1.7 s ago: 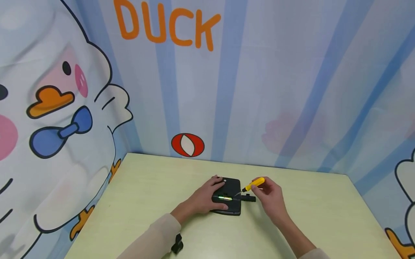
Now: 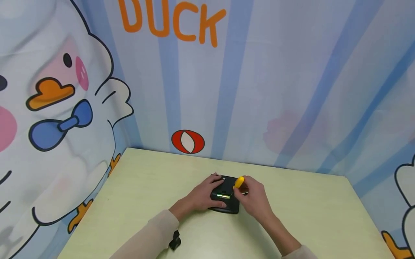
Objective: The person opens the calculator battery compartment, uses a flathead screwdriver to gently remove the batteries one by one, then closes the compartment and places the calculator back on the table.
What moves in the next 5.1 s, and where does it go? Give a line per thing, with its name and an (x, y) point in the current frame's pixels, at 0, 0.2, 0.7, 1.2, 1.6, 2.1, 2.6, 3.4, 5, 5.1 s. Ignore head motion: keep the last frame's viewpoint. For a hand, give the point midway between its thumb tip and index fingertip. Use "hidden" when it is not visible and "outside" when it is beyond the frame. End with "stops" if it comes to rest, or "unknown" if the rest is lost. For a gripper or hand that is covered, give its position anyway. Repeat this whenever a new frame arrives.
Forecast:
yellow-handled screwdriver: (237, 185) (239, 186) (242, 186) (249, 188) (251, 189) (242, 185) (242, 185) (251, 188) (252, 197) (252, 197)
right hand: (232, 184) (233, 184) (236, 184) (241, 184) (244, 183) (236, 184) (235, 184) (245, 181) (248, 192) (248, 193)

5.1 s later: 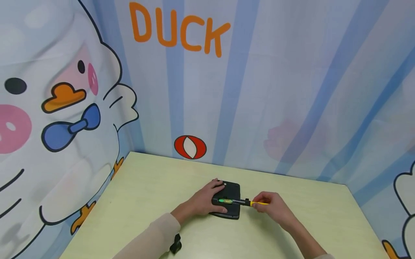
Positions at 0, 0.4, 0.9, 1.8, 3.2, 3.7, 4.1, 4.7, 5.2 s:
yellow-handled screwdriver: (252, 203) (251, 209) (251, 216) (254, 216) (265, 210) (266, 213) stops
right hand: (248, 198) (248, 203) (247, 210) (248, 208) (259, 202) (261, 203) stops

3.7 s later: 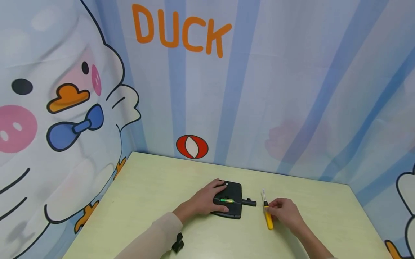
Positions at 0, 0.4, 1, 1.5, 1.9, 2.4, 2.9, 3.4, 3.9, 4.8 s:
yellow-handled screwdriver: (267, 211) (267, 211) (267, 211) (265, 212) (267, 214) (272, 218) stops
right hand: (262, 203) (262, 204) (263, 206) (263, 206) (264, 206) (265, 200) (260, 197) (252, 196) (242, 194) (232, 195)

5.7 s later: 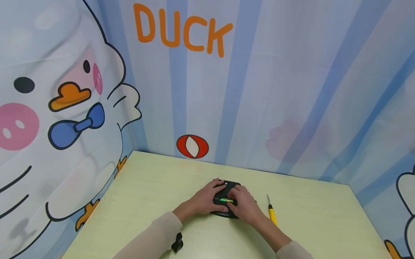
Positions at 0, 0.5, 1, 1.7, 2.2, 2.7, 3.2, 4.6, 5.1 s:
green and gold battery: (227, 200) (227, 200) (227, 199) (234, 194) (239, 191) (244, 189) (245, 193) (248, 204) (248, 209)
right hand: (225, 196) (226, 197) (226, 197) (232, 190) (236, 185) (240, 184) (242, 185) (245, 195) (245, 200)

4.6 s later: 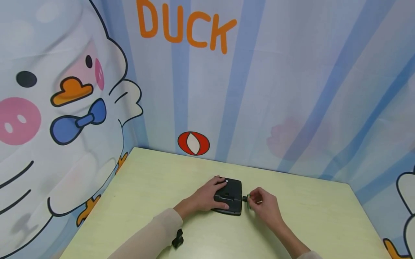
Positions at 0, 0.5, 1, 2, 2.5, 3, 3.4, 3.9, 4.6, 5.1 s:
green and gold battery: (248, 201) (249, 206) (249, 211) stops
right hand: (245, 193) (246, 197) (246, 199) (247, 200) (247, 200) (247, 200) (248, 201) (249, 200) (248, 197) (246, 192)

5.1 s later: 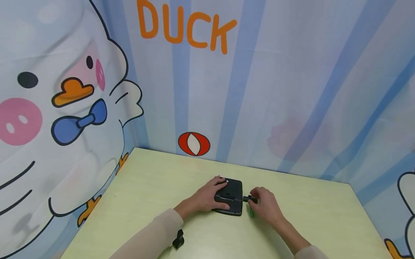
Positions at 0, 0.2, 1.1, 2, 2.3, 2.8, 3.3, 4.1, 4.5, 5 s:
black battery cover: (250, 199) (250, 199) (250, 196) (250, 195) (249, 194) (247, 194) (243, 194) (234, 194) (232, 195) (229, 195)
right hand: (246, 192) (245, 192) (244, 192) (244, 190) (241, 189) (240, 189) (237, 190) (229, 190) (226, 190) (224, 191)

